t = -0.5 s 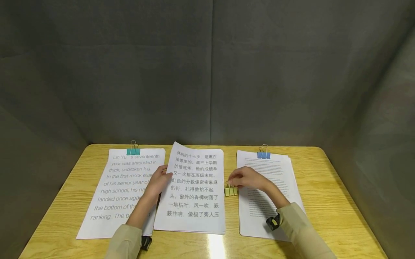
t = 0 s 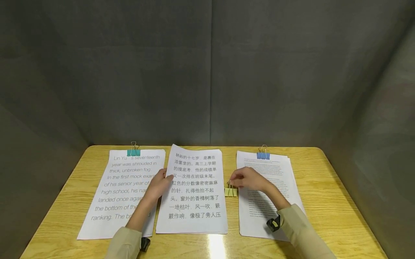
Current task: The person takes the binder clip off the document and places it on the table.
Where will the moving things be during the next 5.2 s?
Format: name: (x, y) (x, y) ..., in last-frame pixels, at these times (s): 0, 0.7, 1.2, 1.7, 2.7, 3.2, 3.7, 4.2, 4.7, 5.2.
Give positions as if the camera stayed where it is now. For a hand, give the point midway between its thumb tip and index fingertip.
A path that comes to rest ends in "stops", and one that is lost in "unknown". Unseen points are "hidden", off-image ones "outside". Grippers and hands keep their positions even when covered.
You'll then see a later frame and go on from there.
document with small dense print: (270, 194) (270, 194) (270, 194) (270, 194) (270, 194) (273, 194) (275, 191) (280, 185) (270, 182) (258, 186)
blue binder clip: (263, 155) (263, 155) (263, 155) (263, 155) (263, 155) (264, 156) (265, 153) (269, 142) (259, 135) (249, 139)
left hand: (174, 169) (187, 163) (214, 166) (236, 173) (241, 172) (241, 173) (241, 174) (244, 170) (238, 162) (228, 166)
right hand: (230, 180) (252, 173) (275, 176) (288, 178) (293, 181) (289, 181) (290, 179) (293, 172) (284, 169) (284, 163)

